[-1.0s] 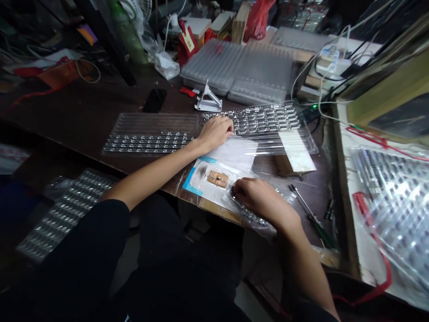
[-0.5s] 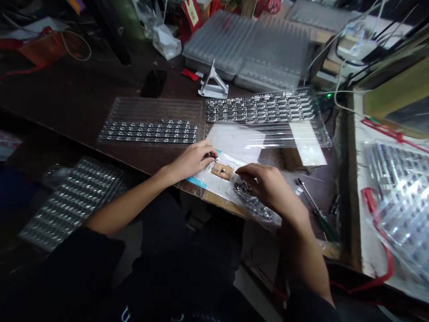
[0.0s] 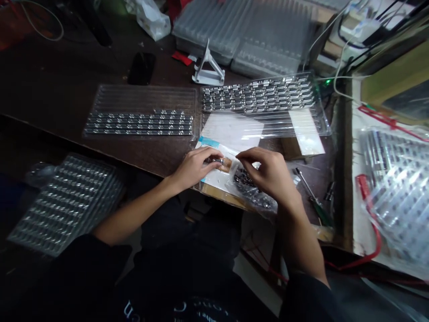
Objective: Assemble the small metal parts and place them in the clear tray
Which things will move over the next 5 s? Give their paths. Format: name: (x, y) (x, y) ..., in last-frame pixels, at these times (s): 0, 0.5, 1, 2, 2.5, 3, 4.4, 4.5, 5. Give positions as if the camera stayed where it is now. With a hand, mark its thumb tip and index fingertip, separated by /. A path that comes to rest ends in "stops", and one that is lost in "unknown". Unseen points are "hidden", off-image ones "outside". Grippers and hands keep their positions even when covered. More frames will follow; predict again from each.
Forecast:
small shiny metal part: (219, 160) (219, 163) (209, 161) (212, 158) (228, 162) (227, 162) (181, 111) (181, 108) hidden
left hand: (223, 163)/(222, 160) (222, 164)/(222, 161) (210, 164)/(211, 159) (214, 159)/(215, 156) (231, 163)/(229, 162) (229, 162)/(228, 162) (181, 109)/(181, 112) (184, 108)/(186, 109) (251, 110)/(250, 107)
right hand: (244, 159)/(235, 159) (235, 161)/(228, 161) (224, 165)/(217, 163) (228, 165)/(220, 162) (243, 177)/(245, 183) (227, 177)/(228, 182) (245, 176)/(241, 175) (244, 178)/(240, 175) (246, 176)/(243, 179)

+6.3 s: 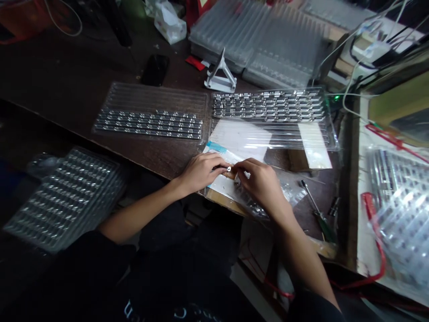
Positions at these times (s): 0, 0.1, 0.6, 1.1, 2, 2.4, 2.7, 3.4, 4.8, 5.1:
small shiny metal part: (226, 168) (226, 169) (217, 165) (236, 168) (233, 168) (225, 166) (209, 154) (195, 114) hidden hidden
small shiny metal part: hidden hidden hidden hidden hidden hidden hidden hidden (270, 133) (228, 160)
left hand: (226, 169)/(230, 168) (227, 169)/(229, 169) (217, 167)/(221, 163) (236, 170)/(236, 169) (235, 171)/(233, 171) (226, 169)/(227, 157) (209, 156)/(212, 147) (196, 113)/(198, 112) (267, 133)/(269, 130) (228, 161)/(232, 159)
right hand: (240, 170)/(233, 170) (239, 169)/(232, 169) (231, 173)/(222, 170) (240, 183)/(237, 182) (249, 171)/(243, 173) (233, 171)/(229, 172) (231, 171)/(225, 170) (251, 178)/(244, 178) (258, 182)/(248, 180) (246, 185)/(243, 183)

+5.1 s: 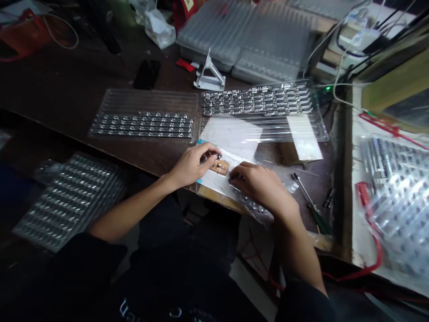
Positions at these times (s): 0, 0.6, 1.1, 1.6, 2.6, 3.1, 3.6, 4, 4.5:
small shiny metal part: (217, 156) (216, 164) (211, 157) (212, 160) (223, 160) (201, 151) (190, 113) (182, 115) hidden
left hand: (216, 156)/(221, 155) (215, 165)/(217, 164) (211, 158)/(213, 158) (214, 162)/(215, 160) (221, 162)/(222, 162) (201, 153)/(203, 144) (191, 112)/(191, 111) (182, 113)/(182, 114) (262, 108)/(264, 106)
right hand: (237, 179)/(234, 178) (239, 180)/(237, 181) (226, 164)/(220, 165) (229, 171)/(227, 171) (239, 160)/(233, 162) (221, 169)/(212, 168) (251, 171)/(243, 173) (246, 179)/(245, 176) (244, 175)/(242, 177)

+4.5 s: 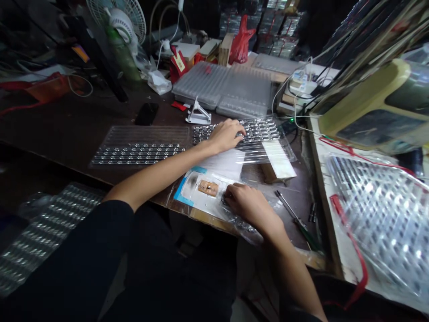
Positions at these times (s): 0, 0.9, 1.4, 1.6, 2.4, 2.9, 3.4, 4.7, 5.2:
small shiny metal part: hidden (205, 180) (205, 186) (205, 186) (213, 185) (213, 187) (210, 182) (180, 142) hidden
left hand: (240, 137)/(242, 136) (203, 179)/(206, 179) (205, 186)/(208, 186) (206, 186)/(209, 186) (212, 186)/(212, 185) (213, 187)/(212, 187) (209, 184)/(209, 180) (180, 142)/(181, 141) (192, 140)/(194, 139)
right hand: (231, 195)/(230, 197) (228, 196)/(228, 197) (220, 185)/(215, 185) (218, 185)/(213, 186) (223, 194)/(222, 195) (223, 193)/(223, 196) (221, 187)/(217, 188) (235, 196)/(234, 196) (236, 197)/(232, 198)

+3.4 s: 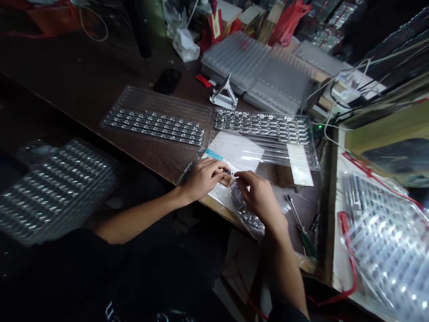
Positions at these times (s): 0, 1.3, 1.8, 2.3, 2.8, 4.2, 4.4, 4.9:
small shiny metal part: (229, 173) (201, 122) hidden hidden hidden hidden hidden hidden
small shiny metal part: hidden hidden hidden hidden (222, 161) (214, 170) (224, 171) (228, 177)
left hand: (226, 174)/(228, 171) (201, 122)/(202, 122) (215, 123)/(217, 122) (285, 139)/(283, 137) (224, 162)/(227, 162) (214, 172)/(217, 169) (224, 173)/(225, 171) (228, 178)/(228, 177)
right hand: (237, 180)/(232, 179) (248, 191)/(247, 191) (249, 192)/(244, 192) (244, 192)/(236, 192) (244, 189)/(237, 190) (224, 179)/(219, 176) (240, 184)/(237, 183) (239, 190)/(236, 190)

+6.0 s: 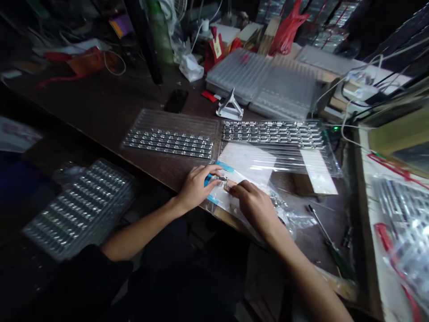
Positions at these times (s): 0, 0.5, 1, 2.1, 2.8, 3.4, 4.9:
small shiny metal part: (221, 177) (212, 135) (207, 138) hidden hidden hidden hidden
small shiny metal part: hidden hidden hidden hidden hidden (260, 164) (240, 186)
left hand: (220, 178)/(222, 168) (212, 134)/(214, 132) (209, 138)/(209, 138) (236, 151)/(235, 150) (304, 144)/(304, 143) (259, 163)/(267, 164) (239, 188)/(239, 186)
right hand: (239, 192)/(230, 190) (250, 194)/(247, 195) (254, 196)/(253, 199) (246, 199)/(244, 199) (253, 198)/(245, 198) (260, 190)/(249, 187) (249, 194)/(247, 194)

